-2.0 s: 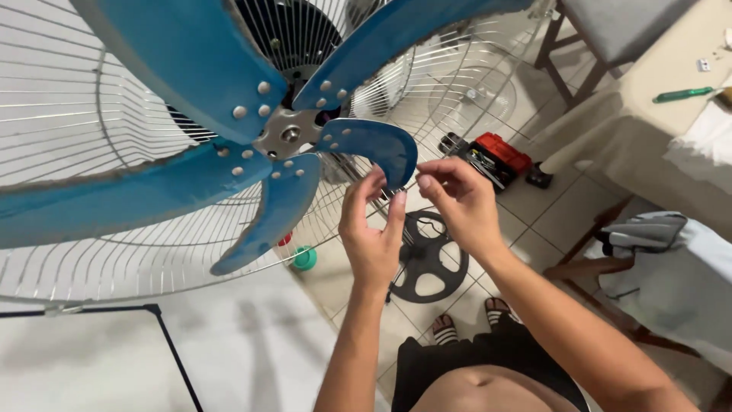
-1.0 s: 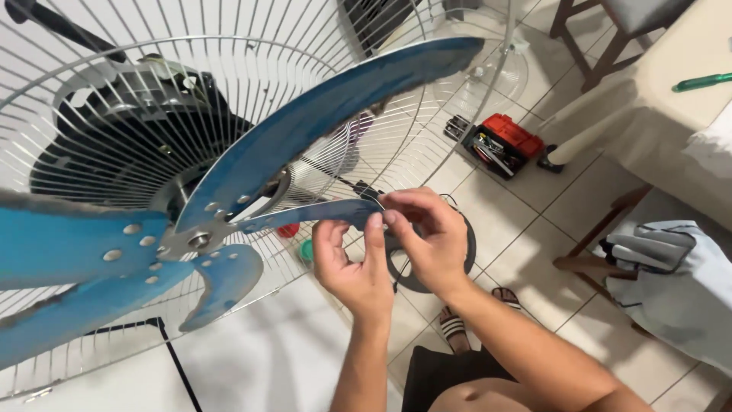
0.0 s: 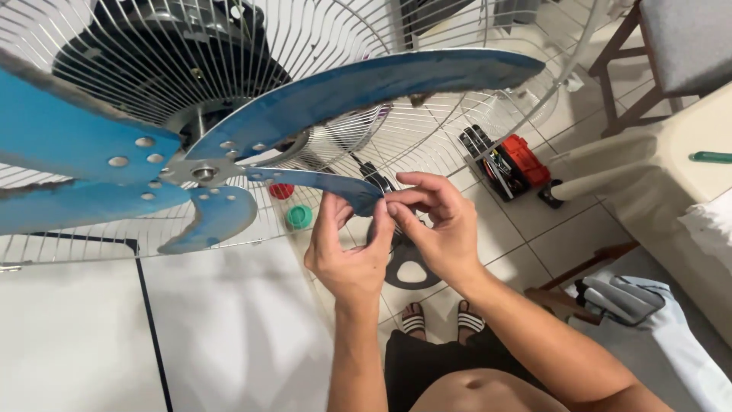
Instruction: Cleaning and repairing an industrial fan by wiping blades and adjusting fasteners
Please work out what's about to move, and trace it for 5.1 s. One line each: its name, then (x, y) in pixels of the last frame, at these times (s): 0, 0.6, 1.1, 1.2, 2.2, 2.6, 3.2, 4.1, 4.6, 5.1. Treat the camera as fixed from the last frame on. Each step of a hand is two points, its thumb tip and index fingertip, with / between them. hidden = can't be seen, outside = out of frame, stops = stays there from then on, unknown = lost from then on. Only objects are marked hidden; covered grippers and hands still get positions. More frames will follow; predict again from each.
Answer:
five-blade metal fan rotor: (204, 174) (201, 173) (201, 172) (202, 172) (220, 162) (220, 152) (220, 155) (214, 156) (223, 144) (240, 145)
blue protective film strip: (326, 183) (326, 183) (326, 183) (326, 183) (326, 183) (326, 183) (326, 183) (328, 183) (334, 172) (342, 182)
left hand: (378, 198)/(336, 185) (378, 198)/(335, 184) (374, 200)/(336, 189) (373, 200)/(336, 190) (374, 205)/(372, 209) (369, 211)/(367, 211) (377, 216)/(360, 220) (389, 215)/(360, 216) (365, 213)/(358, 218) (371, 219)/(343, 204)
right hand: (387, 206)/(397, 176) (388, 207)/(401, 174) (388, 209)/(400, 177) (387, 209)/(400, 176) (395, 212)/(393, 175) (390, 212)/(383, 176) (390, 207)/(373, 193) (384, 204)/(375, 192) (389, 199)/(380, 192) (397, 195)/(390, 187)

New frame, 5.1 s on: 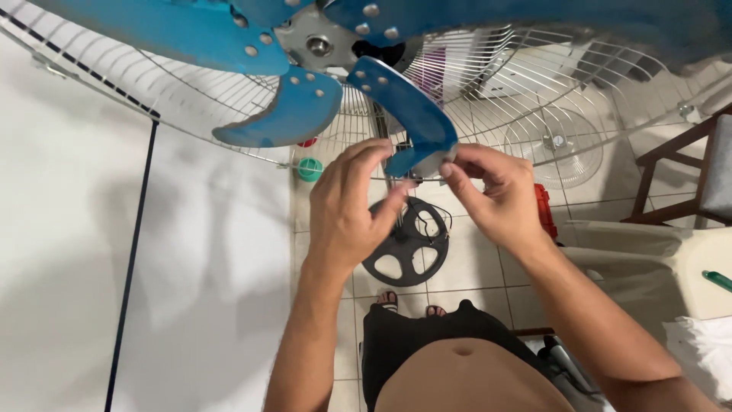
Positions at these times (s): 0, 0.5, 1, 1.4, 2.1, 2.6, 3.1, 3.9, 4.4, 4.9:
five-blade metal fan rotor: (319, 46) (320, 43) (325, 41) (326, 43) (329, 52) (341, 50) (333, 55) (347, 64) (356, 67) (350, 73)
blue protective film strip: (416, 117) (415, 114) (401, 108) (379, 99) (278, 72) (258, 146) (334, 191) (371, 106) (368, 104) (348, 108)
left hand: (411, 174)/(392, 147) (416, 160)/(411, 156) (384, 112)/(358, 121) (346, 81)/(304, 99) (140, 24)/(121, 59) (207, 186)/(243, 135) (406, 243)/(358, 149) (339, 87)/(343, 125) (299, 77)/(329, 119) (295, 83)/(295, 139)
right hand: (441, 166)/(438, 156) (432, 162)/(436, 163) (436, 162)/(440, 162) (439, 162)/(443, 163) (441, 166)/(444, 163) (431, 175)/(437, 157) (394, 116)/(406, 117) (395, 120)/(441, 143) (398, 130)/(414, 134) (394, 133)/(410, 138)

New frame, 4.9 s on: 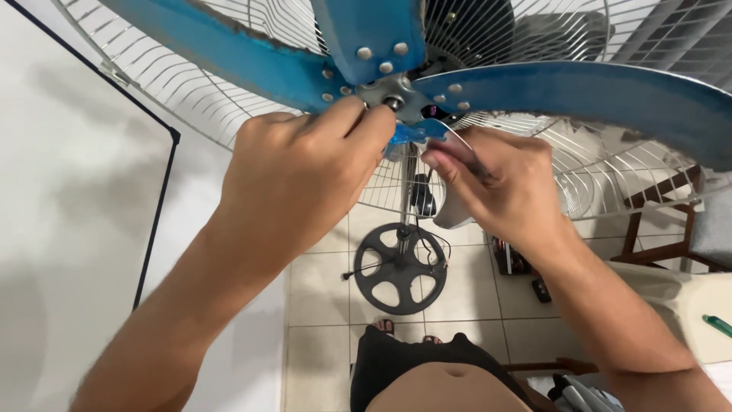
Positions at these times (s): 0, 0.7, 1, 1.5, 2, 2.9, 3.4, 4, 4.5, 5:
five-blade metal fan rotor: (392, 103) (423, 103) (414, 96) (414, 96) (407, 99) (425, 102) (424, 102) (429, 98) (419, 107) (425, 107)
blue protective film strip: (406, 134) (418, 167) (423, 182) (417, 190) hidden hidden hidden hidden hidden hidden
left hand: (352, 109)/(349, 159) (334, 196)/(356, 175) (438, 189)/(418, 172) (442, 164)/(398, 175) (429, 124)/(414, 139) (435, 142)/(454, 126) (430, 158)/(433, 130) (449, 133)/(453, 123) (451, 148)/(450, 132) (440, 148)/(448, 139)
right hand: (430, 160)/(442, 165) (427, 150)/(433, 157) (430, 152)/(434, 149) (433, 150)/(443, 154) (458, 138)/(477, 167) (475, 136)/(475, 170) (479, 139)/(471, 168) (487, 141)/(480, 164) (474, 146)/(466, 167) (480, 144)/(467, 166)

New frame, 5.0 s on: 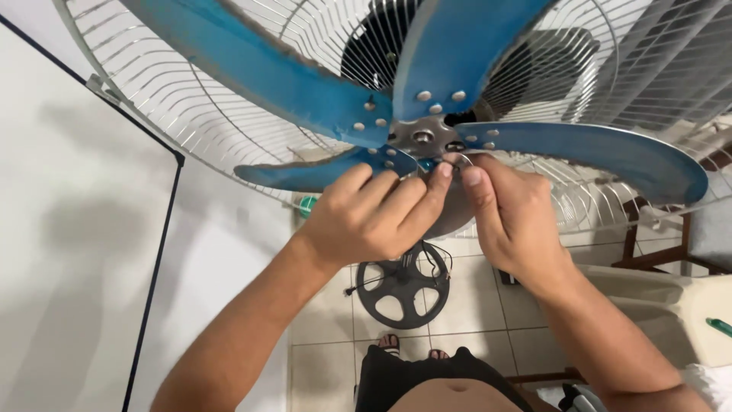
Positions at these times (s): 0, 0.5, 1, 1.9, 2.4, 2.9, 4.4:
blue protective film strip: hidden hidden (414, 210) (391, 204) (377, 200) (446, 296) hidden
left hand: (439, 179)/(447, 170) (432, 172)/(445, 168) (424, 206)/(423, 176) (429, 162)/(421, 163) (382, 171)/(380, 160) (447, 289)/(439, 280) outside
right hand: (477, 172)/(465, 191) (474, 170)/(462, 185) (467, 177)/(457, 191) (472, 175)/(464, 191) (473, 168)/(467, 187) (490, 246)/(484, 194) outside

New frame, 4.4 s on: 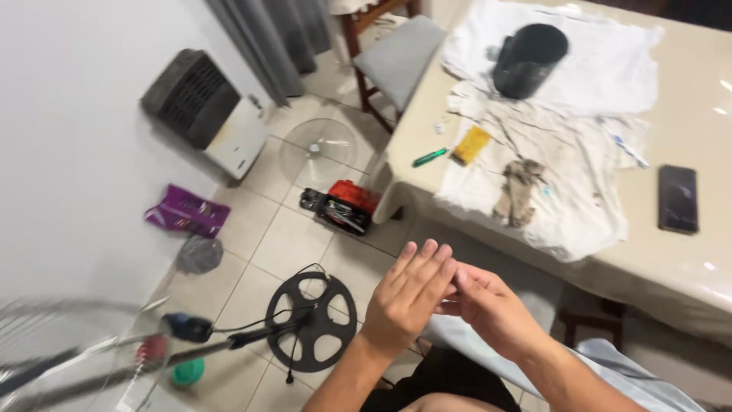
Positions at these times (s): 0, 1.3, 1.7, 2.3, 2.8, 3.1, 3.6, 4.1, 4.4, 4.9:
five-blade metal fan rotor: hidden hidden outside (34, 332) (126, 280) (101, 315) (38, 359) (4, 382) outside outside
left hand: (437, 288)/(452, 264) (382, 371)/(380, 346) outside outside outside outside outside outside outside outside
right hand: (460, 274)/(432, 284) (533, 167)/(544, 154) unknown

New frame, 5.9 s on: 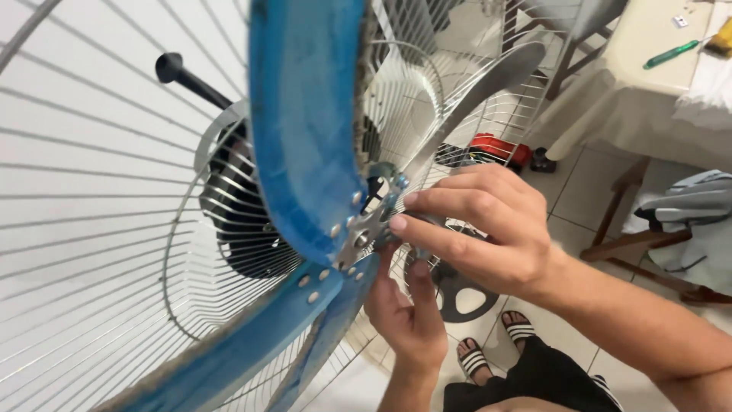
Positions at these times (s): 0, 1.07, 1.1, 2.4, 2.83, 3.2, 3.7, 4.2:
five-blade metal fan rotor: (363, 239) (380, 239) stops
left hand: (416, 270)/(395, 244) (388, 270)/(383, 264) (387, 270)/(382, 264) (388, 274)/(383, 270) (389, 277)/(381, 268) (387, 277)/(380, 271) (384, 283)/(374, 275) (383, 282)/(374, 275)
right hand: (412, 226)/(396, 219) (412, 232)/(401, 228) (413, 234)/(402, 229) (419, 239)/(405, 232) (420, 240)/(407, 232) (417, 239)/(405, 230) (421, 246)/(413, 230) (414, 235)/(408, 227)

